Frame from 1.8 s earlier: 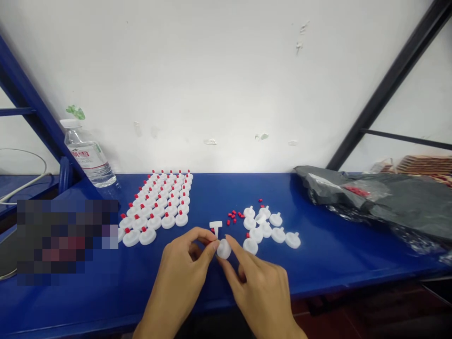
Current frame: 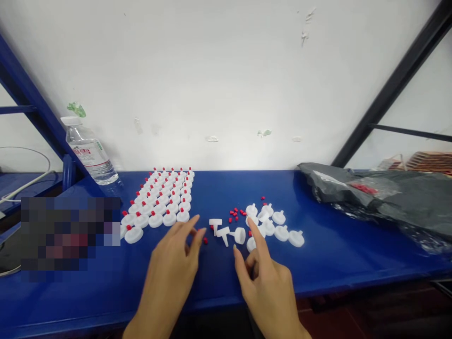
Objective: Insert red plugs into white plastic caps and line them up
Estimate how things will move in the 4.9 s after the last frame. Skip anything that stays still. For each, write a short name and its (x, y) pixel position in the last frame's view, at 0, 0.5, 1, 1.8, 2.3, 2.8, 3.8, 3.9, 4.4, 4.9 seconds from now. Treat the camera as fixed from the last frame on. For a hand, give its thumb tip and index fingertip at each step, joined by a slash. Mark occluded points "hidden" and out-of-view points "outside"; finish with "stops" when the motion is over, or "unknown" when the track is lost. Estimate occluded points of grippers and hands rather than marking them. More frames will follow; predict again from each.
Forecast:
white plastic nozzle cap: (133, 234) (136, 235) (158, 237) (221, 257) (236, 232) hidden hidden hidden hidden hidden
small red plug: (206, 241) (197, 267) hidden hidden hidden hidden hidden hidden hidden hidden
left hand: (198, 228)/(196, 217) (138, 227)/(138, 226) (156, 231)/(156, 228) (194, 241)/(191, 245) (204, 238)/(202, 219) (247, 232)/(245, 207) (260, 203)/(252, 184) (249, 204)/(238, 185) (253, 203)/(247, 187) (115, 221)/(109, 211)
right hand: (240, 251)/(246, 223) (225, 269)/(220, 258) (210, 265)/(212, 242) (220, 267)/(219, 244) (241, 252)/(239, 236) (256, 231)/(258, 201) (295, 205)/(289, 186) (302, 205)/(296, 187) (293, 212)/(285, 196) (297, 214)/(291, 196)

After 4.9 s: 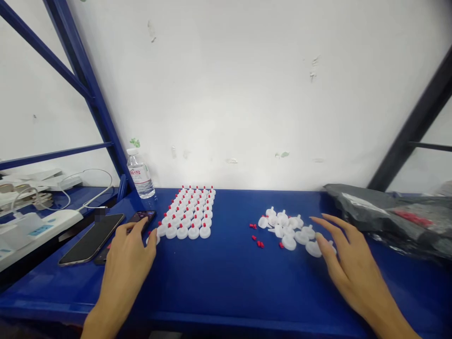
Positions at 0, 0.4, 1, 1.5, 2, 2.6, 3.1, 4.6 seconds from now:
white plastic nozzle cap: (154, 239) (184, 248) (277, 251) (277, 251) hidden hidden hidden hidden
white plastic nozzle cap: (205, 232) (205, 232) (205, 232) (213, 231) (242, 254) (267, 238) stops
left hand: (156, 228)/(152, 220) (181, 242)/(181, 243) (242, 234)/(249, 225) (209, 226)/(209, 228) (238, 242)/(239, 246) (213, 225)/(212, 215) (209, 218)/(207, 214) (201, 221)/(201, 221)
right hand: (319, 239)/(312, 220) (261, 264)/(258, 240) (272, 256)/(280, 239) (269, 258)/(263, 251) (240, 258)/(242, 240) (266, 251)/(264, 235) (260, 256)/(255, 243) (263, 259)/(258, 253)

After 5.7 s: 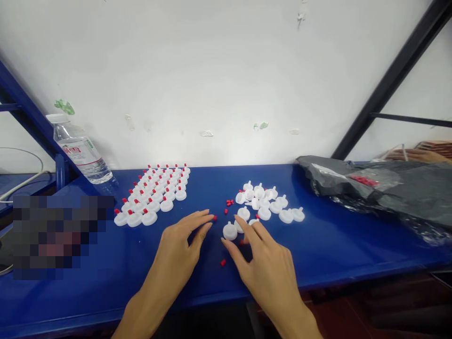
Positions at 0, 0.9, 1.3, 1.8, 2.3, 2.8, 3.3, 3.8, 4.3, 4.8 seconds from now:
white plastic nozzle cap: (149, 218) (163, 224) (223, 251) (219, 235) stops
white plastic nozzle cap: (134, 219) (134, 219) (134, 219) (139, 224) (144, 228) (219, 258) (289, 230) (278, 229) stops
white plastic nozzle cap: (121, 218) (121, 218) (121, 218) (121, 218) (121, 218) (121, 218) (121, 218) (123, 220) (150, 238) (204, 232)
left hand: (207, 223)/(212, 214) (163, 217)/(167, 213) (207, 226)/(209, 229) (166, 209)/(167, 202) (149, 207)/(144, 198) (217, 240)/(223, 245) (176, 200)/(177, 195) (117, 213)/(121, 214) (168, 229)/(165, 227) (189, 222)/(189, 223)
right hand: (230, 239)/(235, 220) (221, 257)/(228, 268) (224, 256)/(221, 237) (227, 254)/(221, 231) (225, 254)/(220, 237) (217, 267)/(218, 240) (280, 234)/(288, 225) (289, 236)/(300, 220) (208, 285)/(210, 254) (217, 276)/(209, 270)

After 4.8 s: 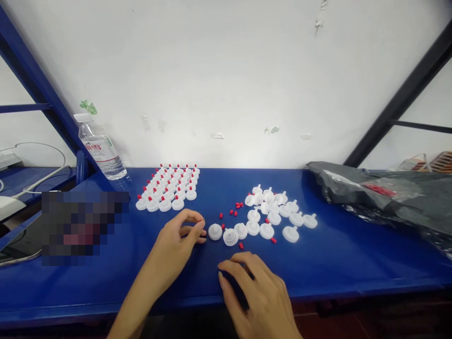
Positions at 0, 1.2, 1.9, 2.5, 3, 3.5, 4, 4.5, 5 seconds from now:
white plastic nozzle cap: (178, 204) (178, 204) (178, 204) (222, 234) (263, 245) (263, 247) (262, 222) stops
white plastic nozzle cap: (165, 205) (165, 205) (165, 205) (165, 205) (165, 205) (165, 205) (165, 205) (172, 210) (253, 260)
small red plug: hidden (176, 197) (175, 197) (216, 227) (254, 235) (233, 221) hidden hidden hidden
small red plug: hidden hidden hidden (165, 197) (165, 197) (165, 197) (165, 197) (167, 203) (232, 231)
left hand: (202, 221)/(201, 222) (176, 215)/(182, 211) (178, 202)/(177, 197) (220, 228)/(219, 229) (256, 238)/(258, 241) (241, 225)/(238, 228) (199, 213)/(203, 207) (171, 205)/(169, 207) (242, 233)/(240, 238)
right hand: (229, 276)/(220, 269) (215, 237)/(207, 214) (241, 213)/(229, 198) (246, 245)/(244, 219) (259, 248)/(253, 238) (258, 252)/(257, 242) (273, 243)/(273, 224) (270, 246)/(267, 231) (242, 261)/(238, 248)

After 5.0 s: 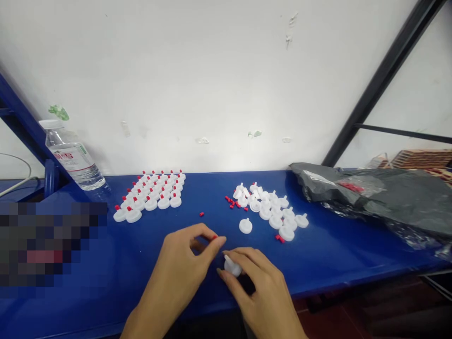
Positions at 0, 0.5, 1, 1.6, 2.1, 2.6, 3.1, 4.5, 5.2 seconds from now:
white plastic nozzle cap: (232, 266) (245, 241) (245, 241) (245, 241) (245, 241) (245, 241) (245, 241) hidden hidden
white plastic nozzle cap: (133, 216) (134, 217) (134, 219) (221, 259) (232, 228) (232, 228) (232, 228) hidden hidden
white plastic nozzle cap: (120, 216) (120, 216) (120, 216) (120, 216) (120, 218) (121, 219) (229, 270) (223, 226) hidden
white plastic nozzle cap: (175, 202) (175, 202) (175, 202) (175, 202) (175, 202) (175, 202) (175, 202) (176, 211) (215, 220)
small red plug: (214, 237) (208, 223) (208, 223) (208, 223) (208, 223) (208, 223) (208, 223) (208, 223) hidden
left hand: (224, 238)/(223, 244) (145, 203)/(141, 194) (134, 215)/(138, 216) (209, 235)/(214, 229) (133, 204)/(128, 194) (119, 211)/(124, 213) (224, 259)/(233, 268) (175, 207)/(175, 210) (205, 223)/(208, 213)
right hand: (226, 267)/(221, 254) (237, 259)/(231, 258) (235, 262)/(229, 258) (226, 265)/(227, 243) (233, 263)/(227, 251) (233, 261)/(227, 251) (223, 274)/(221, 259) (241, 260)/(234, 254) (240, 255)/(245, 227)

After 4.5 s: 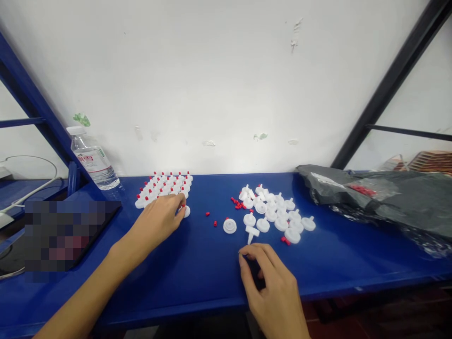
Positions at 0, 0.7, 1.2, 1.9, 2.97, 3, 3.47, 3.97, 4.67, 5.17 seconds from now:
white plastic nozzle cap: (185, 211) (222, 219) (228, 223) stops
white plastic nozzle cap: (173, 203) (173, 203) (174, 209) (232, 277) (280, 246) (280, 246) (280, 246) hidden hidden hidden
white plastic nozzle cap: (161, 204) (161, 204) (161, 204) (161, 204) (176, 219) (181, 223) (230, 280) (238, 240) stops
white plastic nozzle cap: (151, 205) (151, 205) (151, 205) (151, 205) (151, 205) (151, 205) (151, 205) (169, 220) (198, 244) (242, 257)
left hand: (184, 208)/(184, 210) (212, 223)/(215, 214) (174, 202)/(174, 203) (230, 254)/(234, 266) (173, 216)/(177, 219) (178, 220)/(182, 224) (223, 247)/(223, 261) unknown
right hand: (246, 260)/(240, 254) (246, 255)/(251, 228) (247, 260)/(244, 242) (223, 288)/(224, 269) (241, 266)/(240, 245) (238, 268)/(239, 246) (225, 285)/(225, 263) (245, 260)/(249, 234) (226, 293)/(229, 253) (234, 265)/(236, 243)

